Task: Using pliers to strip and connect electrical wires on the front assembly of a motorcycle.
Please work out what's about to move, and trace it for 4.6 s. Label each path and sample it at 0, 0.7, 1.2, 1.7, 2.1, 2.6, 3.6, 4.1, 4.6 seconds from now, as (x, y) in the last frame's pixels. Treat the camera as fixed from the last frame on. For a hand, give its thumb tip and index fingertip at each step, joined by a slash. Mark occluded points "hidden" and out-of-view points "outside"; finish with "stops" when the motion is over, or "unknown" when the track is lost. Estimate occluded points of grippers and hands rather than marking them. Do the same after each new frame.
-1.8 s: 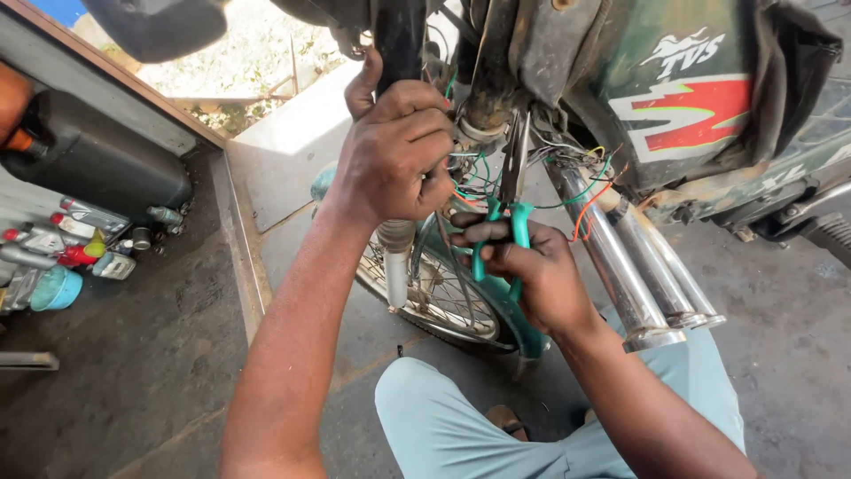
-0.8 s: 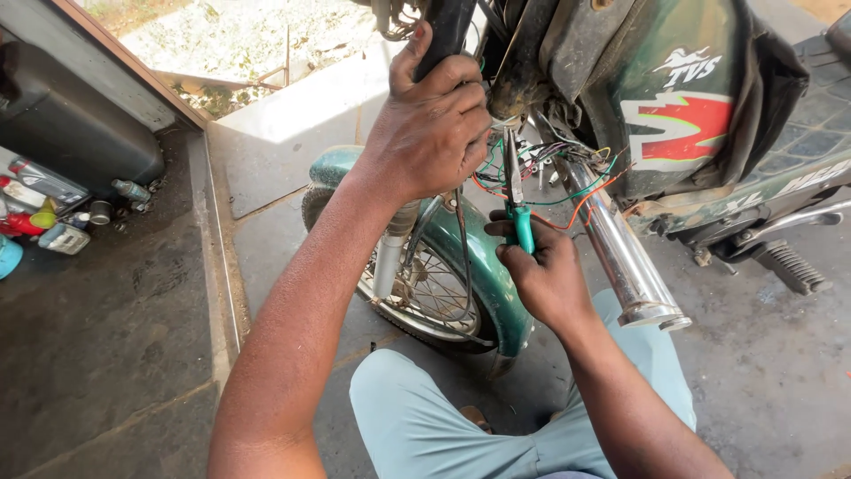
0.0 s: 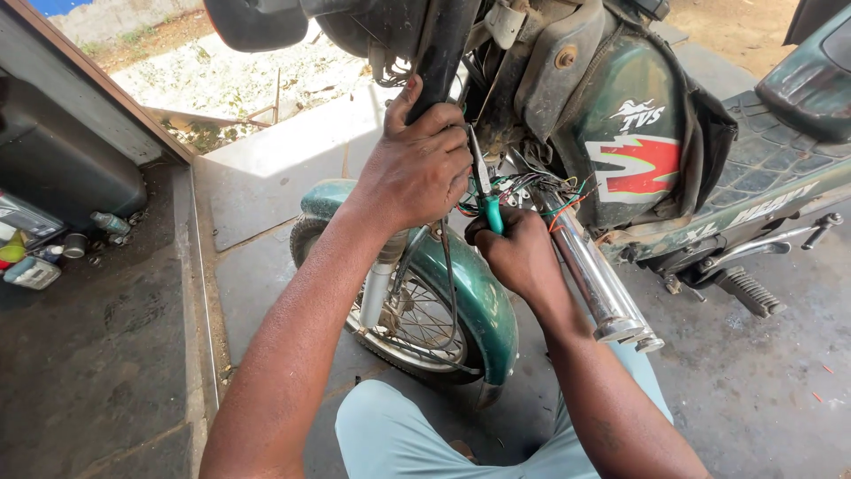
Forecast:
teal-handled needle-nose pliers: (488, 196) (481, 207) (473, 210) (470, 218) (508, 248) (494, 234) (490, 209) (484, 190) (474, 206)
left hand: (467, 170)/(458, 173) (466, 171)/(451, 178) (466, 168)/(454, 172) (467, 167)/(454, 170) (449, 177)/(449, 175) (464, 168)/(456, 169) (466, 173)/(455, 173) (460, 164)/(456, 164) (462, 179)/(455, 170)
right hand: (484, 237)/(483, 237) (493, 261)/(478, 253) (487, 260)/(478, 255) (480, 265)/(475, 263) (502, 291)/(479, 281) (497, 281)/(470, 261) (493, 250)/(479, 242) (479, 231)/(486, 229) (475, 248)/(466, 244)

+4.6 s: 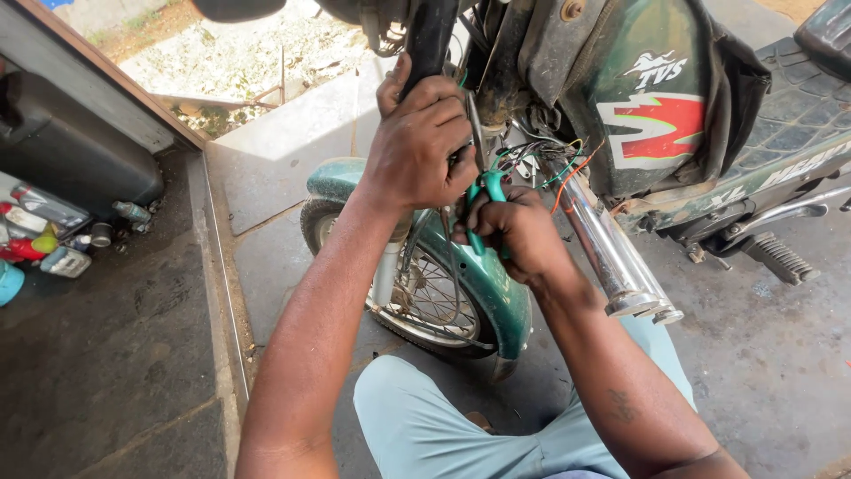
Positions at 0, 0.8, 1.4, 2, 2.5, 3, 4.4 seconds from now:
teal-handled needle-nose pliers: (484, 177) (483, 178) (482, 186) (518, 230) (507, 210) (497, 190) (491, 170)
left hand: (471, 147)/(464, 138) (466, 140)/(456, 145) (465, 146)/(459, 144) (457, 146)/(448, 148) (479, 136)/(477, 132) (476, 137)/(472, 139) (468, 145)/(468, 147)
right hand: (484, 222)/(474, 218) (496, 226)/(471, 210) (476, 236)/(471, 228) (521, 284)/(507, 272) (504, 259)/(483, 244) (489, 237)/(474, 222) (489, 215)/(480, 215)

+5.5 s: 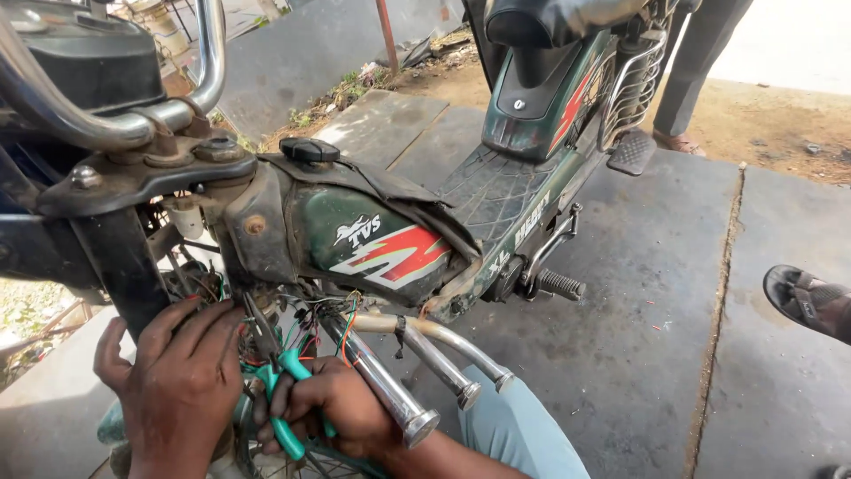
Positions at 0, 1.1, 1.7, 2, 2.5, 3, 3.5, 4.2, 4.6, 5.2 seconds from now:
teal-handled needle-nose pliers: (279, 363) (279, 338) (274, 338) (269, 347) (312, 330) (304, 355) (295, 363) (289, 349) (278, 342) (270, 336)
left hand: (235, 331)/(236, 316) (218, 324)/(235, 327) (233, 328)/(225, 331) (233, 329)/(224, 337) (222, 331)/(217, 335) (231, 327)/(235, 328) (238, 329)/(240, 323) (238, 318)/(237, 317) (224, 321)/(229, 317) (224, 321)/(223, 322)
right hand: (290, 410)/(271, 414) (292, 374)/(291, 365) (296, 377)/(283, 379) (294, 387)/(282, 385) (331, 378)/(318, 379) (322, 409)/(294, 399) (312, 409)/(288, 403) (309, 391)/(292, 394) (293, 385)/(281, 377) (284, 380)/(290, 377)

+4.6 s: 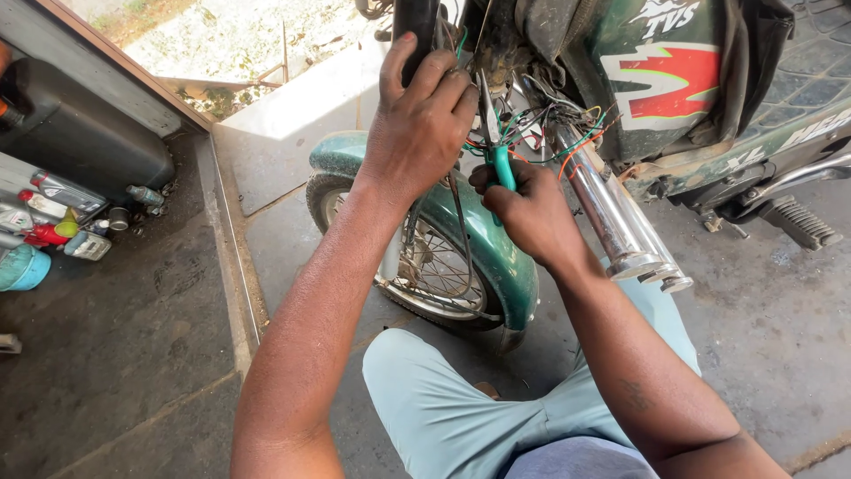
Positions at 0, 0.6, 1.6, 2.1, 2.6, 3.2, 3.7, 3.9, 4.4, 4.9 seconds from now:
teal-handled needle-nose pliers: (495, 148) (489, 138) (475, 162) (468, 168) (489, 155) (490, 145) (489, 148) (482, 155) (476, 158) (465, 167)
left hand: (461, 99)/(465, 98) (461, 100)/(458, 101) (454, 127)/(453, 121) (453, 128)/(451, 124) (451, 118)/(462, 117) (466, 114)/(464, 110) (463, 117)/(462, 105) (448, 128)/(454, 115) (457, 128)/(450, 122) (452, 132)/(446, 126)
right hand: (491, 195)/(479, 184) (483, 187)/(485, 189) (491, 215)/(461, 192) (470, 219)/(470, 214) (491, 206)/(470, 204) (487, 185)/(485, 176) (488, 186)/(484, 187) (488, 197)/(475, 196) (490, 208)/(482, 210) (467, 218)/(459, 214)

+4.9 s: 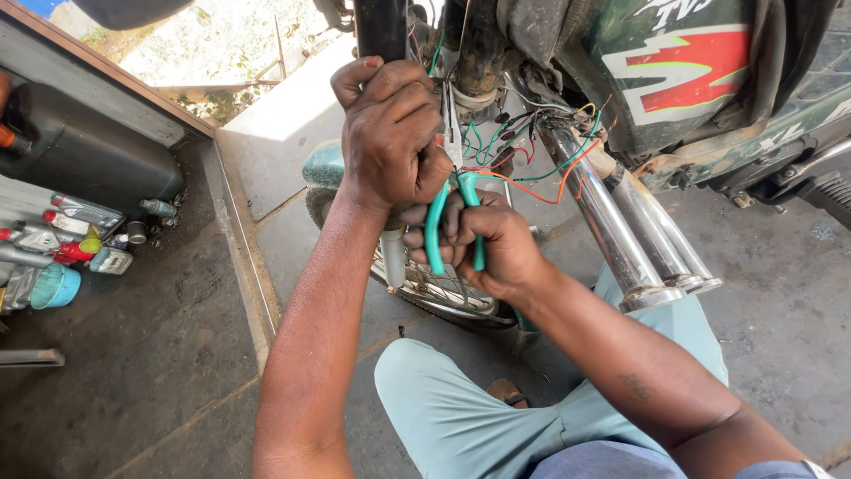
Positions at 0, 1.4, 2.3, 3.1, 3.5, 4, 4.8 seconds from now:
teal-handled needle-nose pliers: (455, 177) (491, 117) (473, 88) (492, 215) (499, 199) (485, 157) (483, 168)
left hand: (436, 143)/(429, 136) (447, 135)/(454, 128) (451, 128)/(446, 133) (450, 129)/(448, 122) (460, 125)/(452, 124) (461, 135)/(452, 134) (468, 136)/(450, 138)
right hand: (460, 232)/(450, 229) (467, 139)/(480, 122) (467, 130)/(479, 141) (486, 278)/(467, 252) (485, 244)/(470, 224) (471, 189)/(461, 188) (483, 223)/(476, 202)

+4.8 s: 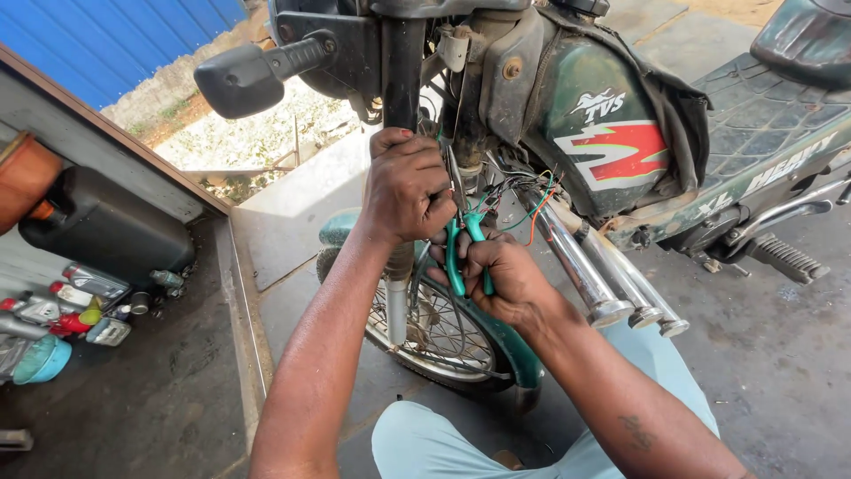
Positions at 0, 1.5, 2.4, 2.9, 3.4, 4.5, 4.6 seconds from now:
teal-handled needle-nose pliers: (463, 220) (503, 264) (479, 235) (478, 229) (481, 220) (462, 238) (462, 240)
left hand: (448, 194)/(434, 196) (463, 194)/(460, 192) (457, 207)/(454, 200) (455, 207)/(452, 199) (458, 204)/(460, 194) (456, 208)/(442, 207) (456, 208)/(441, 207)
right hand: (465, 264)/(458, 247) (509, 324)/(487, 290) (475, 278)/(469, 264) (474, 266)/(472, 265) (477, 260)/(465, 255) (465, 285)/(467, 275) (465, 285)/(468, 276)

